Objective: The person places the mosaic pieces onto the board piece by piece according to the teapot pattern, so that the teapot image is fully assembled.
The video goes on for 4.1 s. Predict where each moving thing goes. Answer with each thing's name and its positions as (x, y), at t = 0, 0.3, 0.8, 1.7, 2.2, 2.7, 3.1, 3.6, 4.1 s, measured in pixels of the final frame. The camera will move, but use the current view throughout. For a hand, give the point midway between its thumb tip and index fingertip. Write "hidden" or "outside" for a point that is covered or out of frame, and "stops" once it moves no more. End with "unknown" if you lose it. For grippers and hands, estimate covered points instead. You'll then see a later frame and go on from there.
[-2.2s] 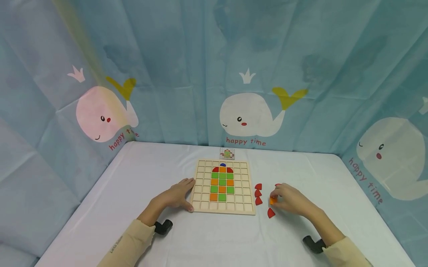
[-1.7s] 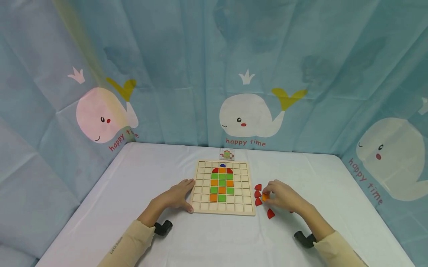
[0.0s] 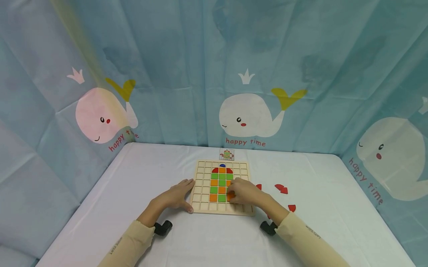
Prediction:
red quarter-circle mosaic tile: (259, 186) (259, 186) (259, 186) (259, 186) (258, 187) (258, 187) (257, 186) (242, 178) (221, 177)
right hand: (224, 201) (223, 201) (233, 193) (256, 189) (255, 191) (256, 191) (254, 188) (238, 180) (218, 180)

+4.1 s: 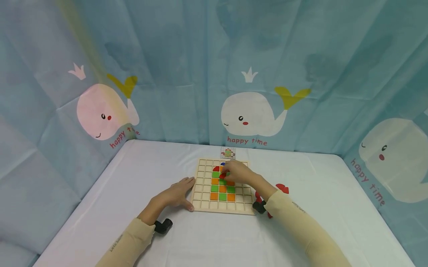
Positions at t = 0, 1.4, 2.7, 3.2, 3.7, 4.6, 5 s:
red quarter-circle mosaic tile: (223, 176) (200, 180) stops
right hand: (219, 179) (196, 183) (226, 180) (249, 189) (255, 195) stops

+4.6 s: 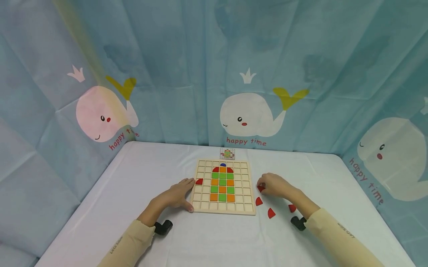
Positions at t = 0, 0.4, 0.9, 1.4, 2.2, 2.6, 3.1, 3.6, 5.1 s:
red quarter-circle mosaic tile: (261, 188) (261, 188) (257, 182) (247, 177) (227, 172) (216, 174) (208, 177) (206, 181) (206, 182)
right hand: (256, 192) (256, 192) (252, 186) (241, 180) (220, 175) (210, 178) (201, 182) (201, 184) (260, 180)

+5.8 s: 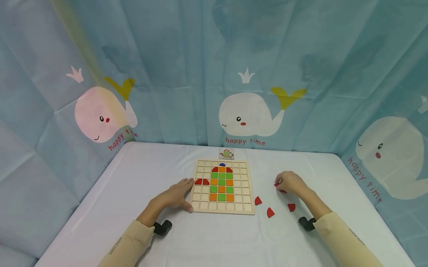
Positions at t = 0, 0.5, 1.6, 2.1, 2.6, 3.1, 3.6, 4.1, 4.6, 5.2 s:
red quarter-circle mosaic tile: (278, 183) (275, 183) (273, 183) (273, 183) (263, 178) (248, 174) (230, 175) (212, 180) (206, 185) (205, 187)
right hand: (273, 188) (271, 187) (270, 186) (270, 186) (259, 181) (244, 177) (225, 178) (207, 184) (200, 190) (200, 191)

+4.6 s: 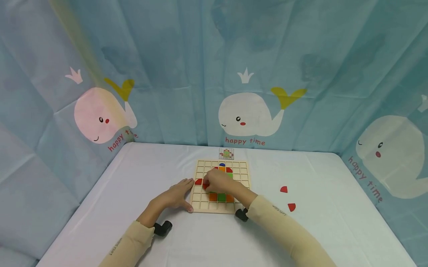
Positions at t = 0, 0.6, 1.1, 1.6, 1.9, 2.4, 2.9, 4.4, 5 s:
right hand: (200, 190) (200, 191) (204, 187) (220, 179) (234, 177) (254, 175) (274, 185) (280, 194) (276, 188)

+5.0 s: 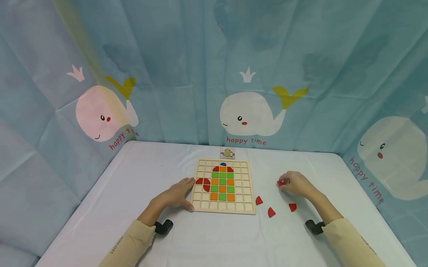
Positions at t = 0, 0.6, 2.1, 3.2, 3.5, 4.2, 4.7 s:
red quarter-circle mosaic tile: (281, 182) (274, 178) (238, 174) stops
right hand: (277, 188) (269, 181) (232, 178) (238, 177) (252, 182) (259, 200) (257, 204)

